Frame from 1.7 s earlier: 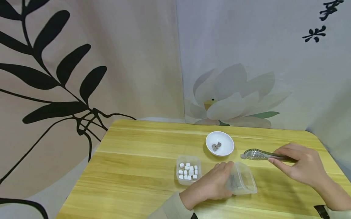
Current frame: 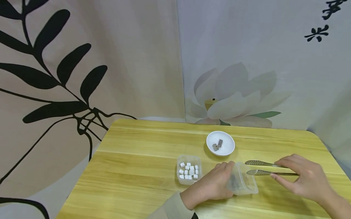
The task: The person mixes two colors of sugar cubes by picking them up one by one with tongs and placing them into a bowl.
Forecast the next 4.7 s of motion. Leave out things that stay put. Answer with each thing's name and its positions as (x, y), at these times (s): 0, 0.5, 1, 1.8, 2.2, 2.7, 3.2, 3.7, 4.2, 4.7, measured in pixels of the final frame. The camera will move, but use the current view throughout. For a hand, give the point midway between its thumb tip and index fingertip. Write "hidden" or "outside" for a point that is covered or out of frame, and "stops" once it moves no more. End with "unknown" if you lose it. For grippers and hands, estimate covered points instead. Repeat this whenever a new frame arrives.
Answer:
metal tongs: (272, 169) (263, 174) (257, 174) (256, 171) (260, 171) (270, 168) (270, 154) (250, 146) (254, 150) (275, 163)
brown sugar cube: hidden hidden hidden hidden hidden (244, 167) (244, 150) (228, 142) (221, 151) (221, 151)
right hand: (271, 170) (260, 175) (253, 174) (251, 173) (256, 172) (270, 170) (270, 157) (250, 147) (252, 152) (273, 165)

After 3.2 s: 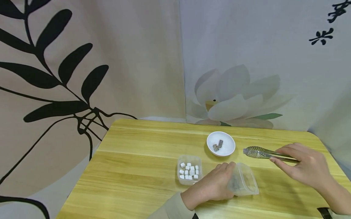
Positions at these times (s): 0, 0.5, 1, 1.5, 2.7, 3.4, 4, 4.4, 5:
metal tongs: (270, 155) (250, 146) (254, 150) (275, 164) (261, 180) (256, 179) (255, 179) stops
brown sugar cube: (245, 151) (229, 142) (221, 152) stops
right hand: (271, 157) (250, 148) (252, 152) (273, 166) (258, 181) (254, 180) (254, 181) (254, 180) (252, 182)

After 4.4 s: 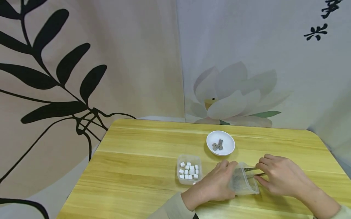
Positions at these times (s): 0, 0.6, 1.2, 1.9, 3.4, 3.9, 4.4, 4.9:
metal tongs: (255, 172) (253, 174) (265, 170) (255, 145) (274, 170) (266, 179) (260, 178) (259, 178)
brown sugar cube: hidden hidden (242, 170) (233, 143) (217, 149) stops
right hand: (254, 174) (252, 176) (264, 172) (255, 148) (272, 171) (260, 181) (255, 180) (255, 181)

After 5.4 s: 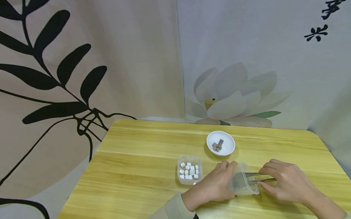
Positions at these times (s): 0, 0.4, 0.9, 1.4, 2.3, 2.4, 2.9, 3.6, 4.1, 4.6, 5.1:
metal tongs: (259, 178) (257, 177) (256, 175) (255, 176) (256, 176) (256, 176) (259, 176) (255, 174) (262, 174) (271, 167) (254, 147)
brown sugar cube: hidden hidden hidden hidden hidden hidden hidden hidden hidden (246, 164) (233, 144)
right hand: (254, 180) (253, 178) (252, 177) (252, 177) (254, 177) (254, 178) (257, 177) (253, 175) (259, 176) (271, 169) (254, 149)

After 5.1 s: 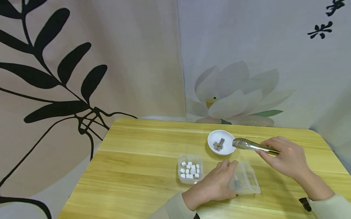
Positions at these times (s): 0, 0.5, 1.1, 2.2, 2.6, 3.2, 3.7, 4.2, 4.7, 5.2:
metal tongs: (256, 147) (259, 148) (277, 166) (259, 174) (259, 176) (258, 176) (257, 177) (269, 173) (270, 155) (249, 140)
brown sugar cube: (234, 144) (224, 146) stops
brown sugar cube: hidden hidden hidden hidden hidden hidden hidden (246, 173) (245, 153) (230, 139)
right hand: (256, 149) (257, 150) (276, 168) (257, 175) (257, 177) (257, 177) (256, 179) (267, 175) (271, 158) (249, 142)

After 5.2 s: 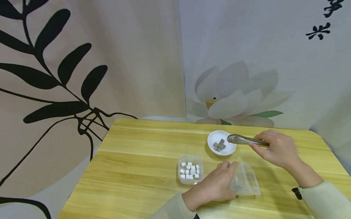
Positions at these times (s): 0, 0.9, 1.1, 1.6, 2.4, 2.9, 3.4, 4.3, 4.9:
metal tongs: (249, 141) (274, 156) (279, 162) (273, 177) (260, 178) (262, 175) (263, 176) (260, 173) (260, 171)
brown sugar cube: (229, 139) (222, 150) stops
right hand: (249, 142) (275, 159) (279, 165) (270, 178) (257, 180) (258, 178) (260, 178) (258, 175) (257, 174)

